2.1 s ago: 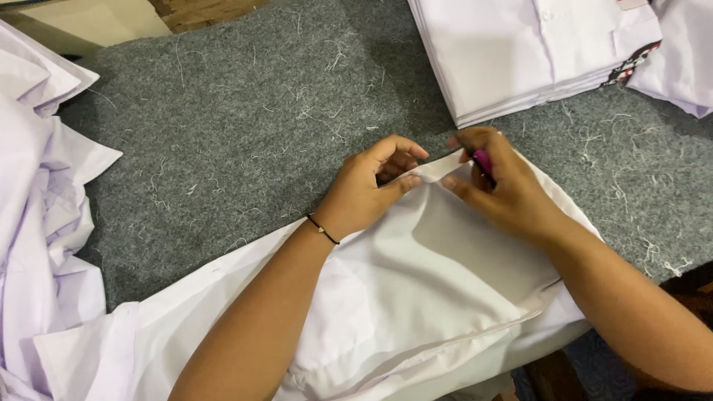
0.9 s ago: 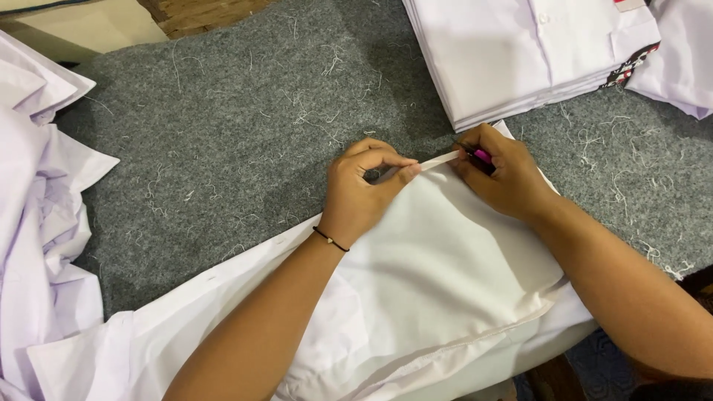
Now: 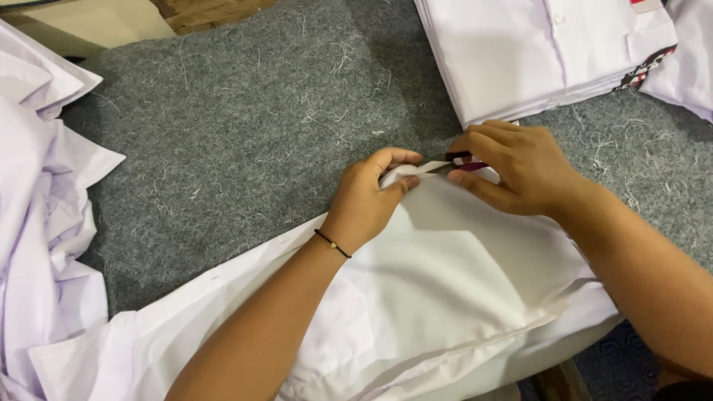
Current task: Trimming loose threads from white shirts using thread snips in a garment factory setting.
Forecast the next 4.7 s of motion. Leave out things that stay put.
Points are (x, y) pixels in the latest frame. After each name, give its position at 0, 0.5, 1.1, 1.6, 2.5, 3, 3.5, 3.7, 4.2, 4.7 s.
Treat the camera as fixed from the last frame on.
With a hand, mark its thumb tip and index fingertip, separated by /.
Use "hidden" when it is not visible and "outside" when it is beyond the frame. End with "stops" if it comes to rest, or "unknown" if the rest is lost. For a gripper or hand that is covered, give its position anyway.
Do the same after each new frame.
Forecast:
pink and black thread snips: (457, 163) (445, 168) (440, 171) (438, 172) (439, 173) (450, 168) (443, 172) (441, 172) (445, 170) (449, 170)
left hand: (417, 182)/(417, 160) (416, 185)/(409, 136) (413, 188)/(407, 132) stops
right hand: (451, 171)/(456, 154) (438, 175)/(441, 159) (436, 175)/(443, 167) (435, 174)/(444, 171) (435, 175)/(444, 170) (442, 173)/(449, 159) (440, 174)/(446, 165) (437, 176)/(444, 169) (439, 170)/(446, 167) (443, 173)/(449, 162)

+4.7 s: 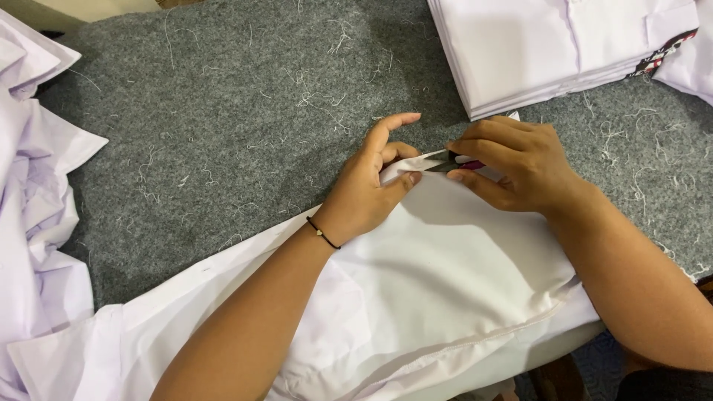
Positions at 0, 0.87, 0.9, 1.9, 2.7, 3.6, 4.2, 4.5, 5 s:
pink and black thread snips: (455, 162) (457, 159) (460, 157) (468, 136) (482, 136) (461, 164) (460, 170) (467, 166) (486, 149)
left hand: (414, 176)/(414, 117) (417, 177)/(417, 121) (417, 176)/(417, 121) (368, 125)/(381, 90) (408, 142)/(420, 132) (429, 167)/(422, 160) (433, 174)/(415, 147) (429, 162)/(425, 150) (428, 173)/(430, 149)
right hand: (449, 165)/(455, 152) (451, 160)/(455, 151) (453, 159)/(457, 149) (463, 136)/(453, 135) (471, 131)/(457, 132) (451, 169)/(453, 152) (440, 167)/(437, 156) (443, 157)/(440, 153) (463, 156)/(462, 133)

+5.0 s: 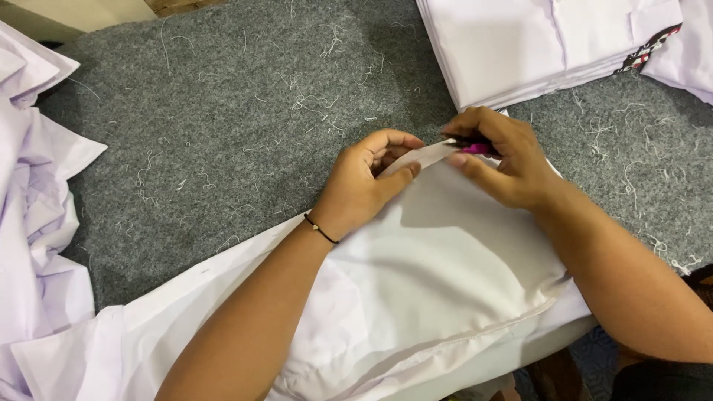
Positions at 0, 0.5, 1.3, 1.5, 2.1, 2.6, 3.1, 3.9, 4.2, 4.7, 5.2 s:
pink and black thread snips: (472, 145) (455, 154) (459, 154) (476, 137) (476, 124) (478, 126) (457, 168) (455, 167) stops
left hand: (418, 169)/(420, 146) (419, 168)/(416, 146) (420, 169)/(416, 145) (419, 171)/(416, 135) (413, 154)/(420, 141) (417, 168)/(424, 155) stops
right hand: (450, 152)/(449, 130) (439, 162)/(444, 145) (443, 156)/(449, 146) (450, 146)/(461, 121) (463, 122)/(460, 104) (464, 123)/(460, 109) (445, 177)/(446, 160) (451, 163)/(454, 166) stops

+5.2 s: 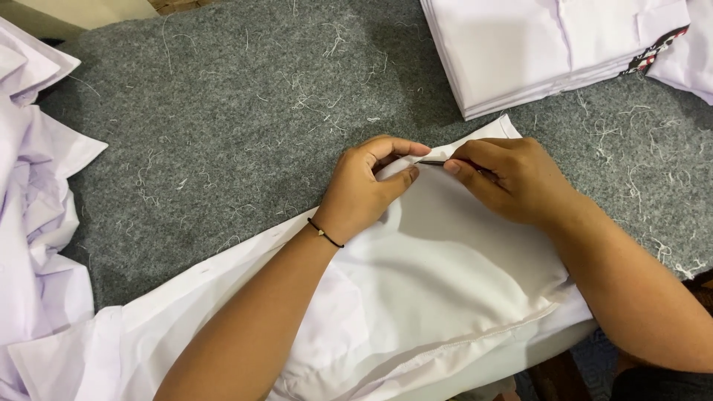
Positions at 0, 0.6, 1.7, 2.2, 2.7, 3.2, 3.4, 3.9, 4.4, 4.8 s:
right hand: (452, 160)/(453, 167) (451, 162)/(451, 167) (446, 178)/(452, 159) (448, 174)/(453, 156) (445, 168)/(448, 160) (446, 166)/(452, 163) (448, 166)/(454, 161) (459, 167)/(460, 169) (456, 167)/(462, 169) (456, 158)/(459, 167)

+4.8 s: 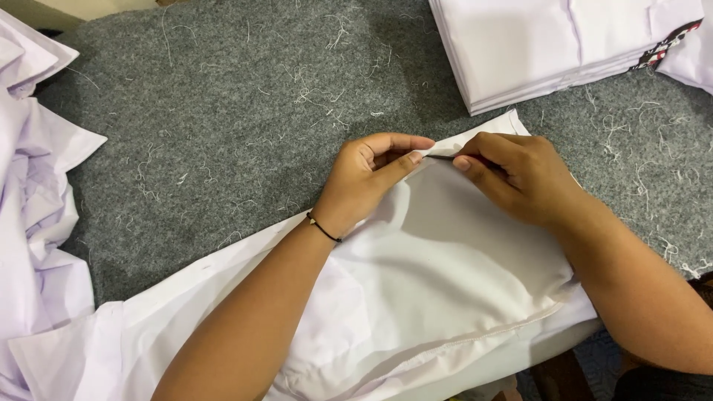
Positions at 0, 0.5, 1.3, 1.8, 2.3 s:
pink and black thread snips: (461, 159) (474, 153) (506, 124) (506, 129) (511, 141)
left hand: (423, 156)/(429, 143) (420, 155)/(426, 142) (417, 162)/(440, 155) (426, 174)/(449, 154) (450, 172)/(443, 161)
right hand: (461, 155)/(465, 164) (465, 151)/(463, 149) (486, 129)/(499, 106) (489, 135)/(498, 123) (484, 139)/(498, 132)

